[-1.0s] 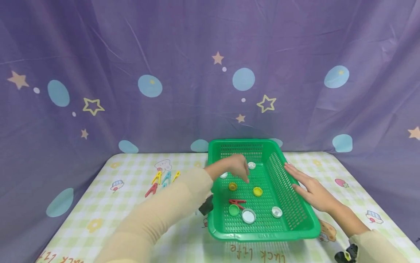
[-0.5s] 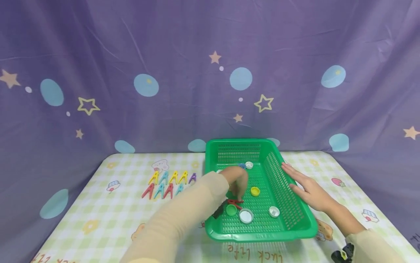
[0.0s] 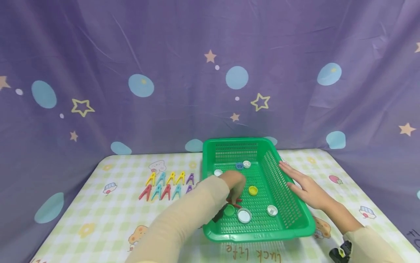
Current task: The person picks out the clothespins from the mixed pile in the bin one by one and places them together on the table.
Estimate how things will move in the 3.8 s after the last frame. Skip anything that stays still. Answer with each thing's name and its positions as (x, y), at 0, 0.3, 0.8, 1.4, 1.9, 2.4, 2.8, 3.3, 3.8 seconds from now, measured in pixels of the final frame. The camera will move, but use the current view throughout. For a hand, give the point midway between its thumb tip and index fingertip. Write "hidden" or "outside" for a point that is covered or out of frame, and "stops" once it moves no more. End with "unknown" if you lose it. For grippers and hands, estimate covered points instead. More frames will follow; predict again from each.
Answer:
red clothespin: (235, 202) (243, 192) (246, 188) (246, 188) (248, 176) (239, 177) (215, 180) (186, 185) hidden
left hand: (229, 202) (236, 192) (238, 189) (238, 188) (240, 180) (230, 178) (206, 177) (180, 180) unknown

